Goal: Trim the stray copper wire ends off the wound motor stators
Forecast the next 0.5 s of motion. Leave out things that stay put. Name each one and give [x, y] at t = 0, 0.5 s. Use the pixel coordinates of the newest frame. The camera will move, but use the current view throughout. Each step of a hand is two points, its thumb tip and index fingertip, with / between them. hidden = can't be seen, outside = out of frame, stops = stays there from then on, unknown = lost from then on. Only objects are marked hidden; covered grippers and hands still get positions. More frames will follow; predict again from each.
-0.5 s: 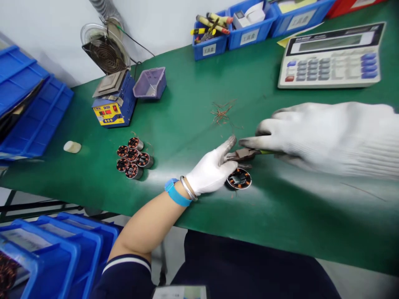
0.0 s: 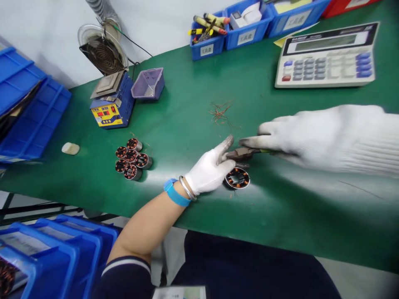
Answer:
left hand: [281, 158]/[272, 132] [245, 129]/[232, 116]

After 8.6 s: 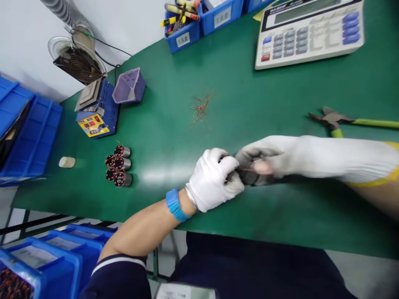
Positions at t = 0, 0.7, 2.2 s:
copper-wound motor stator: [232, 174] [222, 171] [225, 173]
left hand: [268, 170]/[272, 168] [267, 174]/[255, 139] [238, 136]/[252, 156]

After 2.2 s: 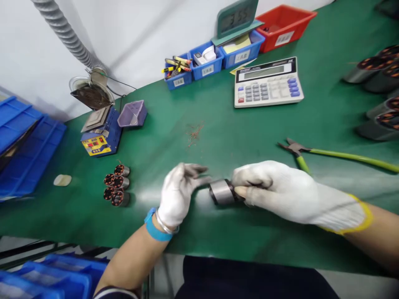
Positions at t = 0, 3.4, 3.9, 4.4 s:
copper-wound motor stator: [222, 192] [210, 185] [219, 193] [225, 203]
green-handled cutting pliers: [309, 155] hidden hidden [299, 174]
left hand: [233, 159]/[246, 176] [254, 177]/[246, 176] [248, 192]/[234, 164] [235, 157]/[230, 164]

